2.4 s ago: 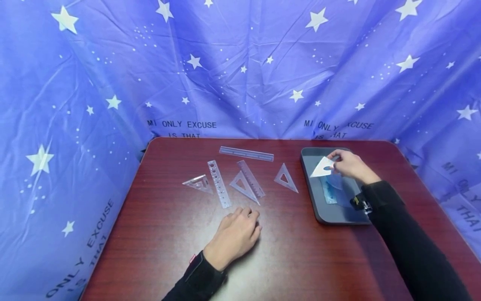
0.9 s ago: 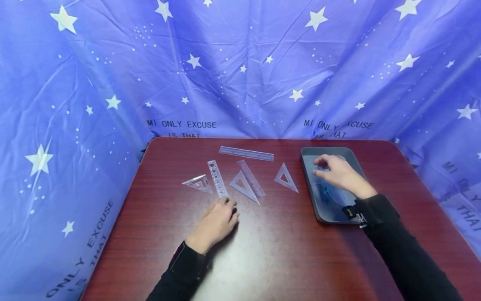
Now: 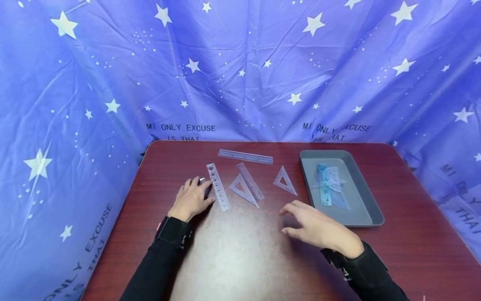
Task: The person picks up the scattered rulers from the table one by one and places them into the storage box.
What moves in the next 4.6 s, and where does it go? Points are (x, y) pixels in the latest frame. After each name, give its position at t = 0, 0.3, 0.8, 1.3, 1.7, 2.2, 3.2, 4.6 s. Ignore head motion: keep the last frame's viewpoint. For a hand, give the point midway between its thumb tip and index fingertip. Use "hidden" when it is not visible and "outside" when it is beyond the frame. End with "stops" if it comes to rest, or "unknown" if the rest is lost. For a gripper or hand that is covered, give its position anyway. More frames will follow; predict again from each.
small shiny clear set square: (201, 182) (200, 184) (199, 185) (219, 195) (239, 204) (262, 217) (273, 196) (326, 175)
left hand: (215, 189) (213, 189) (212, 193) (219, 196) (245, 197) (271, 213) (273, 212) (261, 218)
right hand: (284, 225) (282, 228) (282, 229) (282, 225) (273, 210) (267, 202) (283, 192) (337, 172)

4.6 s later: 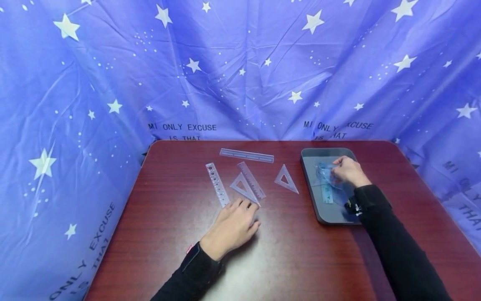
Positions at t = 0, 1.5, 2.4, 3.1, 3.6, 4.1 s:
clear stencil ruler with holes: (218, 185) (219, 185) (209, 184) (212, 181) (238, 178) (262, 185)
left hand: (262, 216) (237, 201) (209, 197) (212, 194) (237, 196) (258, 204)
right hand: (339, 170) (311, 177) (294, 206) (285, 207) (272, 191) (264, 187)

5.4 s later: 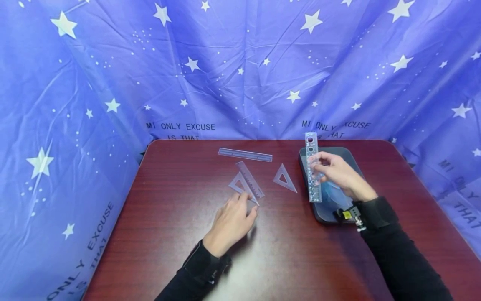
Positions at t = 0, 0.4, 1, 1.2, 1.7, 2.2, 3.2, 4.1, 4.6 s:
clear stencil ruler with holes: (313, 167) (328, 173) (327, 178) (328, 177) (336, 178) stops
long clear set square: (240, 186) (240, 186) (240, 186) (240, 186) (240, 186) (245, 186) (248, 199) (252, 198) (268, 194)
left hand: (256, 205) (255, 205) (255, 206) (253, 205) (247, 200) (253, 198) (245, 203) (249, 201) (268, 197)
right hand: (313, 165) (331, 171) (333, 176) (334, 176) (331, 174) (310, 186) (297, 211) (285, 206) (277, 191)

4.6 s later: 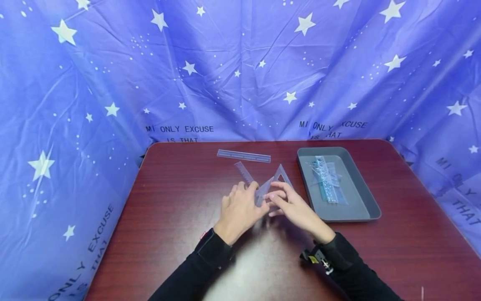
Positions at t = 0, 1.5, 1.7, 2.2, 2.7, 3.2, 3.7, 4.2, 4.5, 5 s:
long clear set square: (262, 191) (317, 163) (318, 168) (317, 175) (315, 184) hidden hidden hidden hidden hidden
pinkish clear straight ruler: (246, 175) (246, 175) (246, 175) (246, 175) (246, 175) (252, 181) (253, 183) (253, 185) (252, 188) (262, 190)
left hand: (265, 197) (267, 200) (266, 202) (261, 203) (252, 192) (254, 182) (255, 180) (250, 189) (249, 195) (259, 198)
right hand: (274, 190) (326, 155) (325, 158) (318, 170) (318, 174) (310, 186) (294, 207) (289, 215) (288, 216) (279, 209)

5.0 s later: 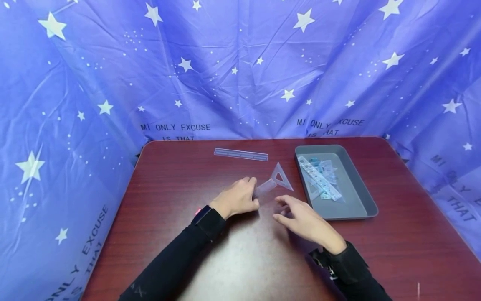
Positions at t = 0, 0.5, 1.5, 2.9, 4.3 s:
pinkish clear straight ruler: (261, 190) (275, 185) (298, 186) (326, 173) hidden
left hand: (258, 197) (273, 197) (280, 200) (266, 206) (275, 195)
right hand: (278, 209) (277, 196) (302, 178) (331, 170) (295, 195)

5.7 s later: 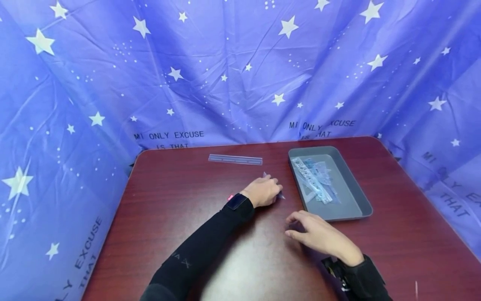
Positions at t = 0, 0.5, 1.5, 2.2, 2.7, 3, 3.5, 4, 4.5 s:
small clear triangle ruler: (273, 186) (272, 197) (271, 194) (275, 193) (301, 176) (310, 167) (317, 168) (318, 170) hidden
left hand: (281, 194) (275, 199) (290, 206) (294, 202) (280, 191) (277, 191) (272, 190) (262, 185) (243, 167)
right hand: (290, 231) (289, 226) (286, 202) (289, 201) (314, 175) (321, 161) (328, 165) (329, 167) (319, 166)

